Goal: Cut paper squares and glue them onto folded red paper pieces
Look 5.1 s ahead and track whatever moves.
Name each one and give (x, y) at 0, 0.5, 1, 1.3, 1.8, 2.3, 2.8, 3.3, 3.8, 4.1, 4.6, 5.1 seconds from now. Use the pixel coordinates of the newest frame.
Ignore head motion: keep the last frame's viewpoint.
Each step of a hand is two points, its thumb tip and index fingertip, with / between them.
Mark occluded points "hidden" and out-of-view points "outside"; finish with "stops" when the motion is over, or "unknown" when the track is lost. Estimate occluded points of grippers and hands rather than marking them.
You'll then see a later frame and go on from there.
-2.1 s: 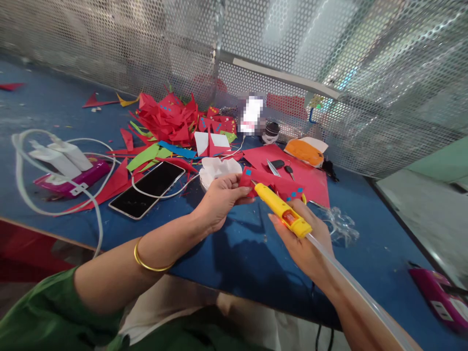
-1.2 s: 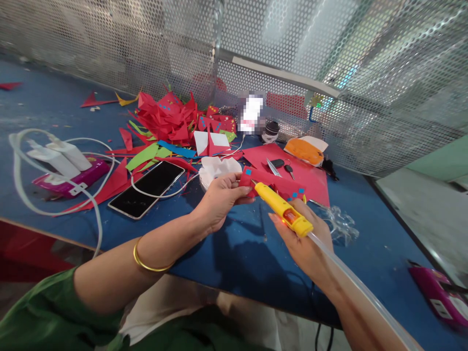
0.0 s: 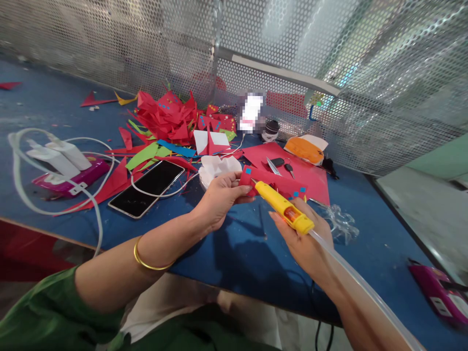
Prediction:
yellow hot glue gun: (285, 208) (284, 209) (286, 208) (290, 205) (323, 203) (335, 207) (341, 209) (350, 214) stops
folded red paper piece with blue squares: (270, 180) (269, 179) (269, 179) (268, 176) (266, 178) (271, 181) (245, 146) (223, 135) (222, 134) (222, 135) (221, 135) (222, 139)
small blue paper square: hidden hidden hidden hidden hidden hidden hidden hidden hidden hidden (219, 178) (232, 180)
left hand: (254, 187)/(256, 177) (253, 186)/(255, 176) (253, 186)/(255, 177) (253, 186)/(254, 177) (252, 185)/(254, 176) (246, 180)/(253, 177) (217, 153)/(223, 147) (199, 147)/(202, 141) (197, 148)/(198, 144) (197, 148)/(197, 145) (196, 146)/(198, 141) (200, 148)/(201, 143)
right hand: (273, 212)/(284, 220) (273, 213)/(283, 219) (273, 213)/(282, 219) (277, 210)/(283, 213) (305, 208)/(294, 215) unknown

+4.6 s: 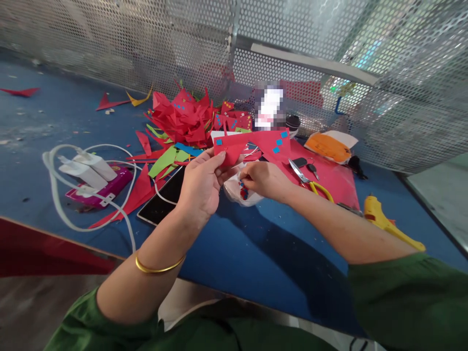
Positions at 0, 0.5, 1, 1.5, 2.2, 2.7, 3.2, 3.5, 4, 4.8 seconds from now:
folded red paper piece with blue squares: (252, 140) (254, 146) (313, 202) (314, 215) (316, 221) (314, 221) (311, 216) (312, 217) (313, 216) (319, 214)
small blue paper square: (242, 182) (266, 191) (340, 212) (306, 215) (308, 216) hidden hidden hidden hidden hidden
left hand: (224, 153)/(227, 148) (230, 155)/(231, 150) (291, 197)/(293, 190) (298, 209)/(297, 201) (298, 223)/(295, 223) (297, 214)/(293, 221) (299, 218)/(294, 221) stops
right hand: (246, 179)/(244, 184) (266, 190)/(265, 192) (349, 213)/(338, 213) (309, 213)/(302, 215) (310, 213)/(305, 216) (311, 224)/(302, 227) (299, 232)/(283, 232) (299, 235)/(285, 237) (300, 235)/(289, 240) (311, 219)/(312, 226)

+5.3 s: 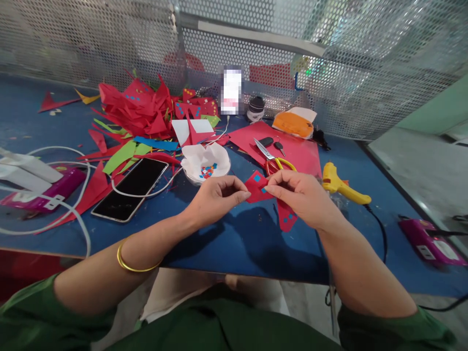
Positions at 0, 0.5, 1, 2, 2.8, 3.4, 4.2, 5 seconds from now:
folded red paper piece with blue squares: (272, 193) (266, 195) (264, 196) (265, 195) (268, 200) stops
small blue paper square: (264, 190) (257, 194) (255, 193) (252, 192) stops
right hand: (265, 186)/(270, 193) (261, 189)/(264, 196) (258, 189)/(261, 195) (260, 184)/(260, 182) stops

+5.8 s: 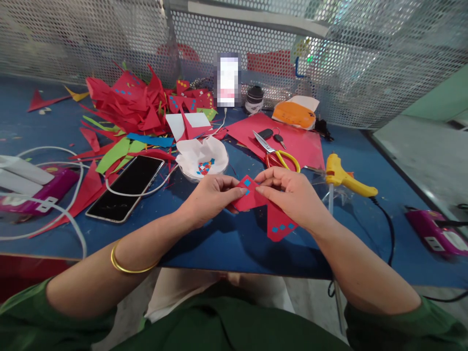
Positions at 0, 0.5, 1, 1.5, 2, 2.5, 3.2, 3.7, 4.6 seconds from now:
yellow hot glue gun: (341, 176) (341, 176) (337, 174) (335, 173) (308, 180) (257, 196) stops
folded red paper piece with blue squares: (265, 198) (265, 199) (263, 186) (263, 174) (255, 160) (247, 154) stops
small blue paper square: (247, 192) (245, 185) (242, 178) (235, 168) (231, 161) (224, 155) stops
left hand: (250, 191)/(248, 199) (254, 190)/(249, 197) (248, 187)/(243, 189) (243, 177)/(238, 178) (233, 175)/(236, 171) (230, 171)/(233, 163) stops
right hand: (256, 188)/(255, 183) (257, 187)/(255, 182) (296, 163)/(295, 153) (342, 186)/(337, 179) unknown

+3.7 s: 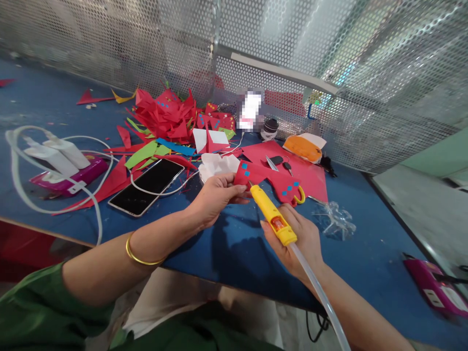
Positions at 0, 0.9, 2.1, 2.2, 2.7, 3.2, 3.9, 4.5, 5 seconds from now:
yellow hot glue gun: (273, 214) (274, 215) (273, 215) (275, 215) (280, 215) (282, 213) (337, 202) (336, 206) (342, 210)
folded red paper piece with blue squares: (267, 175) (267, 176) (267, 176) (267, 176) (267, 175) (264, 171) (265, 172) (237, 136) (227, 134)
small blue paper square: (247, 174) (247, 174) (247, 173) (247, 173) (247, 173) (244, 170) (244, 168) (212, 135) (204, 139)
left hand: (249, 188)/(254, 183) (249, 187)/(254, 183) (249, 187)/(253, 183) (249, 187)/(253, 182) (249, 186)/(253, 183) (247, 184)/(250, 178) (244, 177)/(242, 177) (214, 145)/(216, 145) (209, 147)/(209, 147)
right hand: (264, 219)/(273, 228) (265, 219)/(274, 230) (264, 220)/(275, 230) (264, 219)/(275, 229) (268, 220)/(276, 231) (272, 216)/(278, 225) (345, 214)/(344, 211) (340, 208)/(335, 195) (233, 172)/(230, 176)

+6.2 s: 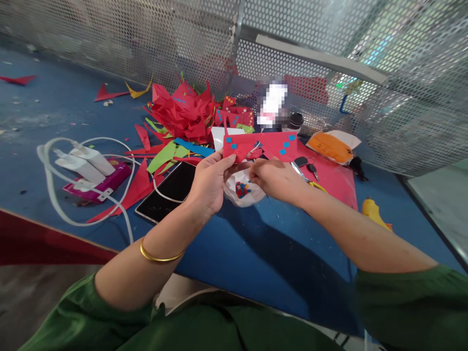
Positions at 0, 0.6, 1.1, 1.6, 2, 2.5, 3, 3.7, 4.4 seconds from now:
folded red paper piece with blue squares: (260, 141) (290, 164) (327, 209) (325, 216) (327, 217) (323, 216) stops
small blue paper square: (234, 146) (265, 162) (307, 201) (308, 204) (310, 205) (307, 203) stops
small blue paper square: (251, 177) (300, 216) (322, 211) (318, 212) (318, 212) (315, 212) (306, 215) (304, 216) (314, 214)
left hand: (238, 155)/(242, 152) (270, 173)/(268, 172) (308, 208)/(306, 208) (302, 208)/(295, 192) (306, 213)/(290, 205) (310, 216)/(299, 218) (306, 216)/(300, 215) (305, 218)/(298, 218) (307, 217)/(290, 216)
right hand: (258, 178)/(254, 180) (304, 220)/(304, 223) (326, 212)/(326, 213) (322, 214)/(321, 217) (321, 213)/(320, 216) (319, 212)/(319, 216) (314, 215)/(312, 218) (309, 215)/(309, 220) (315, 211)/(317, 217)

